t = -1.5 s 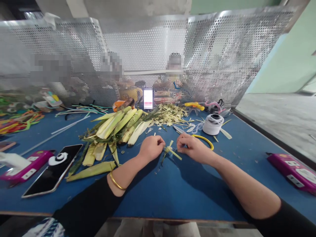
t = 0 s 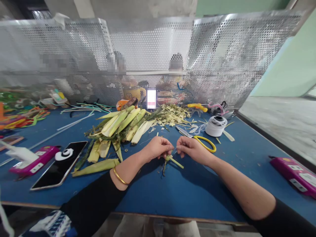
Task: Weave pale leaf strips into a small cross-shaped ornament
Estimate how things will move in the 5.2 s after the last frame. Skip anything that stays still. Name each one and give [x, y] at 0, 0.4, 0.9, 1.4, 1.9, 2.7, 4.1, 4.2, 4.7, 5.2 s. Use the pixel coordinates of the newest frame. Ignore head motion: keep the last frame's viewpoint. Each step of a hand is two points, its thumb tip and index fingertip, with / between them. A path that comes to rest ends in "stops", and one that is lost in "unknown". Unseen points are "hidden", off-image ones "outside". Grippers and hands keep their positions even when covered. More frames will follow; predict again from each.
small woven leaf cross ornament: [169, 158] [169, 159] [170, 161] [171, 161] [171, 160] [172, 157] [172, 155] [171, 154] [172, 152] [174, 151]
left hand: [175, 148]/[172, 152] [175, 150]/[172, 156] [174, 153]/[176, 157] [177, 155]/[176, 159] [178, 150]/[174, 155] [178, 150]/[176, 151] [171, 148]/[173, 148] [170, 146]/[172, 148] [171, 144]/[171, 146] [173, 144]/[171, 146]
right hand: [175, 148]/[178, 150] [174, 149]/[178, 150] [174, 147]/[177, 149] [175, 146]/[177, 148] [173, 153]/[180, 156] [175, 154]/[178, 156] [177, 149]/[171, 146] [177, 149]/[171, 146] [175, 147]/[172, 145] [176, 146]/[176, 148]

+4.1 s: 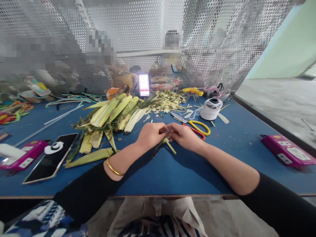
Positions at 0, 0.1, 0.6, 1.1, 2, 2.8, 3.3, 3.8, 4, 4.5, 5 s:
small woven leaf cross ornament: [166, 141] [165, 140] [166, 138] [168, 137] [168, 136] [168, 136] [168, 135] [167, 139] [169, 129] [164, 130] [163, 131]
red and yellow handled scissors: [193, 126] [193, 126] [193, 126] [193, 126] [193, 126] [193, 126] [193, 126] [193, 126] [193, 126] [187, 126] [195, 126]
left hand: [165, 134]/[167, 134] [164, 133]/[166, 134] [165, 131]/[165, 132] [166, 130]/[165, 132] [169, 129]/[166, 131] [169, 127]/[166, 131] [168, 127]/[166, 130] [166, 128]/[167, 127] [162, 118]/[160, 118] [168, 129]/[166, 132] [169, 129]/[166, 135]
right hand: [171, 135]/[165, 133] [171, 134]/[165, 132] [169, 133]/[166, 131] [170, 132]/[170, 134] [170, 129]/[171, 131] [171, 129]/[172, 130] [170, 130]/[168, 128] [167, 135]/[170, 135] [171, 126]/[173, 128] [180, 119]/[181, 118] [169, 129]/[168, 134]

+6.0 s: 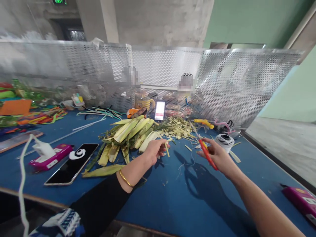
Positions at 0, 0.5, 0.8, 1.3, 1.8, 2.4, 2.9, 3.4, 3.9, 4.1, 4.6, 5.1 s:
small woven leaf cross ornament: [166, 145] [165, 143] [166, 143] [168, 144] [169, 143] [171, 142] [173, 145] [173, 145] [167, 138] stops
red and yellow handled scissors: [200, 161] [195, 162] [192, 162] [192, 163] [191, 163] [200, 157] [197, 160] [199, 160] [201, 161] [197, 161] [197, 158] [197, 158]
left hand: [167, 141]/[168, 144] [166, 138]/[166, 142] [166, 138]/[165, 141] [170, 142]/[170, 144] [170, 140]/[171, 142] [173, 140]/[172, 142] [174, 144]/[175, 148] [175, 144]/[175, 148] [167, 136]/[165, 136] [165, 135]/[163, 134] [167, 137]/[167, 136] [168, 136]/[166, 136]

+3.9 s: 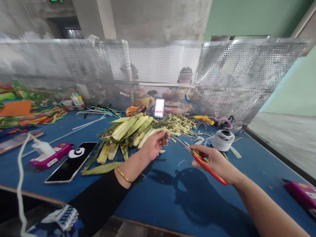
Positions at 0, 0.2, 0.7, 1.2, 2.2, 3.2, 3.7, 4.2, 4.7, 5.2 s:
small woven leaf cross ornament: [166, 135] [164, 136] [166, 137] [166, 136] [176, 140] [185, 153] [187, 156] [181, 148] [182, 150] [183, 150]
red and yellow handled scissors: [198, 157] [195, 157] [195, 154] [195, 155] [194, 159] [197, 164] stops
left hand: [166, 133]/[164, 133] [163, 132]/[162, 131] [166, 134]/[165, 133] [166, 133]/[165, 133] [177, 143]/[175, 140] [189, 157]/[190, 160] [188, 152]/[188, 157] [184, 150]/[180, 151] [187, 152]/[182, 154] [183, 146]/[180, 150]
right hand: [189, 161]/[186, 150] [188, 162]/[186, 150] [188, 158]/[187, 146] [189, 156]/[188, 147] [192, 154]/[191, 151] [185, 151]/[187, 154] [187, 149]/[188, 154] [181, 155]/[183, 159] [182, 157]/[184, 165] [182, 157]/[187, 164]

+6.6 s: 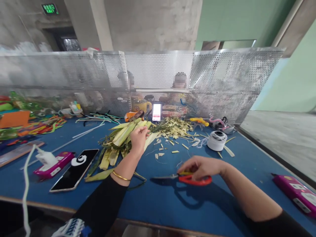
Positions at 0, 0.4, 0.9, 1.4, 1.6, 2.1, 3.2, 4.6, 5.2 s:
red and yellow handled scissors: [187, 178] [190, 141] [187, 143] [187, 149] stops
pale corn husk leaf: [151, 139] [151, 139] [148, 138] [153, 136] [169, 140] [178, 149] [177, 153] [178, 151] [175, 147]
left hand: [148, 128]/[148, 128] [143, 124]/[142, 125] [151, 142]/[144, 143] [149, 142]/[149, 143] [166, 145]/[164, 147] [180, 153]/[176, 155] [183, 161]/[179, 154] [178, 156]/[176, 160] [173, 149]/[172, 154]
right hand: [192, 178]/[177, 172] [190, 147]/[182, 141] [187, 146]/[184, 138] [187, 148]/[186, 148] [178, 147]/[177, 148] [178, 150]/[181, 153] [178, 151]/[181, 156] [178, 147]/[182, 152] [201, 148]/[204, 156]

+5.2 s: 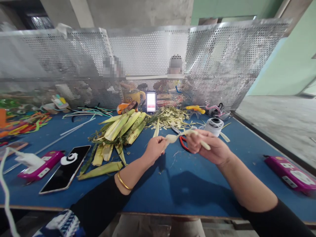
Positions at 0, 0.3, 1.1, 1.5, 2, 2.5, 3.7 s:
pale corn husk leaf: [171, 139] [167, 136] [167, 134] [165, 129] [171, 142] [165, 138] [158, 134]
left hand: [169, 140]/[168, 145] [166, 141]/[166, 145] [168, 136]/[168, 138] [168, 136]/[168, 143] [168, 141]/[167, 149] [164, 137]/[163, 145] [160, 131]/[160, 137]
right hand: [198, 139]/[201, 147] [238, 125]/[238, 136] [169, 135]/[171, 141] [173, 137]/[176, 141] [183, 135]/[180, 136] [193, 145]/[189, 135] [174, 147]/[173, 142]

